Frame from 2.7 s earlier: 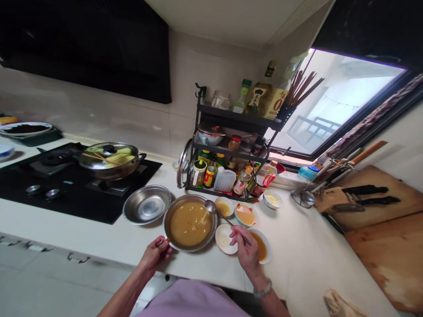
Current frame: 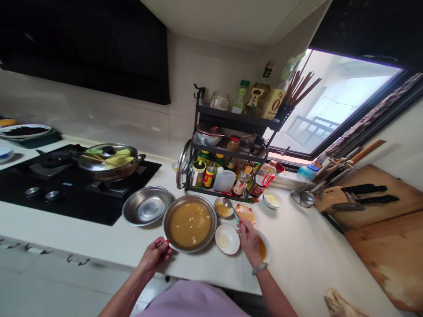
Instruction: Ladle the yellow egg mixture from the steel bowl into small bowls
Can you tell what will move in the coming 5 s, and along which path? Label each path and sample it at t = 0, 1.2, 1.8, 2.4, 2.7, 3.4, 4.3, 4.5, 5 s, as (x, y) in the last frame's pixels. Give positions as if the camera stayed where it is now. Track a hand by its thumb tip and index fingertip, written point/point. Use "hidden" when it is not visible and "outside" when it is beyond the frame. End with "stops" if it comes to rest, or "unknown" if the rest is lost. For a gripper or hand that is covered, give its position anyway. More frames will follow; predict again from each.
small steel ladle: (235, 213) (229, 221) (235, 214) (238, 215) (240, 216) (223, 221) (236, 218) (238, 217) (234, 217)
right hand: (241, 223)/(237, 221) (244, 226)/(241, 224) (244, 224)/(239, 221) (250, 220)/(249, 219) (254, 221)/(252, 220) (237, 236)/(231, 231) (251, 219)/(247, 219) (252, 220)/(249, 220) (248, 223)/(245, 220)

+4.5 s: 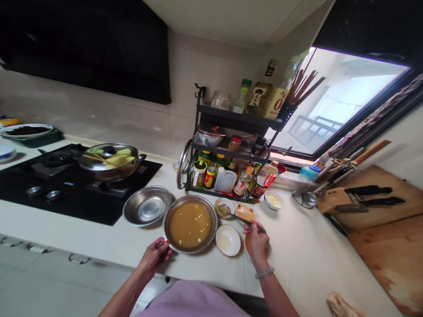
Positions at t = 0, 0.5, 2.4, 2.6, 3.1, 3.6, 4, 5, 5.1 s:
small steel ladle: (239, 218) (235, 218) (234, 220) (226, 225) (237, 215) (236, 219) (240, 218) (238, 216) (236, 217)
right hand: (254, 221)/(250, 221) (250, 224)/(246, 222) (250, 223)/(247, 222) (239, 232)/(235, 228) (244, 225)/(240, 222) (251, 221)/(247, 221) (255, 221)/(253, 221) (244, 225)/(240, 223) (242, 225)/(238, 223)

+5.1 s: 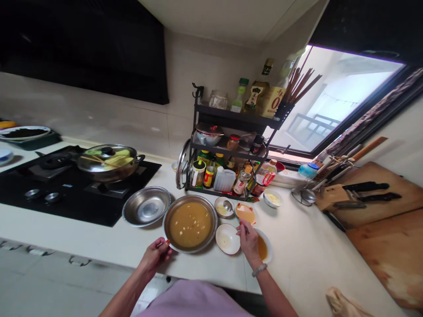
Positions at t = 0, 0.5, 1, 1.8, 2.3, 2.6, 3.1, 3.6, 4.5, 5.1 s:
small steel ladle: (236, 216) (239, 216) (234, 219) (236, 216) (240, 215) (238, 215) (225, 220) (235, 216) (224, 221) (260, 223)
right hand: (242, 223)/(238, 221) (252, 220)/(252, 220) (248, 223)/(245, 221) (241, 224)/(237, 222) (254, 218)/(252, 218) (252, 219)/(251, 217) (238, 238)/(232, 231) (241, 223)/(238, 221) (238, 238)/(232, 233) (272, 233)/(269, 229)

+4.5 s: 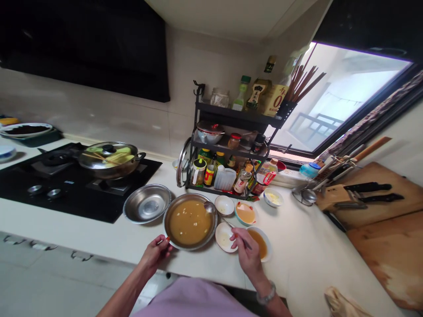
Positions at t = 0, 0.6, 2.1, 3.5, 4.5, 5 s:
small steel ladle: (223, 219) (260, 222) (232, 223) (263, 224) (257, 221) (261, 226)
right hand: (238, 236)/(231, 231) (271, 232)/(268, 228) (244, 237)/(239, 232) (279, 228)/(278, 229) (268, 231)/(264, 226) (277, 230)/(276, 232)

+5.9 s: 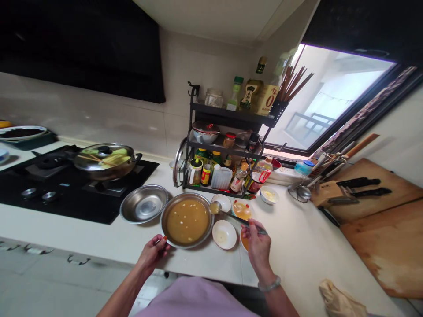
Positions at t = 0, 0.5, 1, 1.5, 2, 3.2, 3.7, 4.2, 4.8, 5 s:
small steel ladle: (236, 218) (233, 212) (254, 219) (258, 221) (260, 221) (227, 218) (255, 223) (260, 223) (244, 218) (228, 219)
right hand: (250, 221)/(248, 221) (248, 229)/(243, 223) (262, 227)/(259, 224) (269, 224)/(269, 225) (275, 225)/(275, 227) (239, 235)/(235, 228) (264, 229)/(263, 227) (275, 227)/(275, 229) (259, 221)/(258, 221) (242, 224)/(240, 222)

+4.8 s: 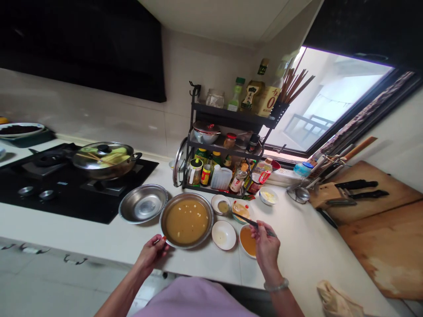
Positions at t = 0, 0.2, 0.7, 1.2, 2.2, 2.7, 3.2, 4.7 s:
small steel ladle: (244, 218) (228, 220) (247, 215) (257, 225) (239, 218) (228, 218) (254, 222) (230, 217)
right hand: (259, 221)/(257, 222) (242, 225)/(240, 222) (260, 228)/(256, 224) (268, 229)/(267, 229) (255, 221)/(253, 222) (240, 235)/(236, 229) (264, 228)/(263, 227) (244, 224)/(242, 220)

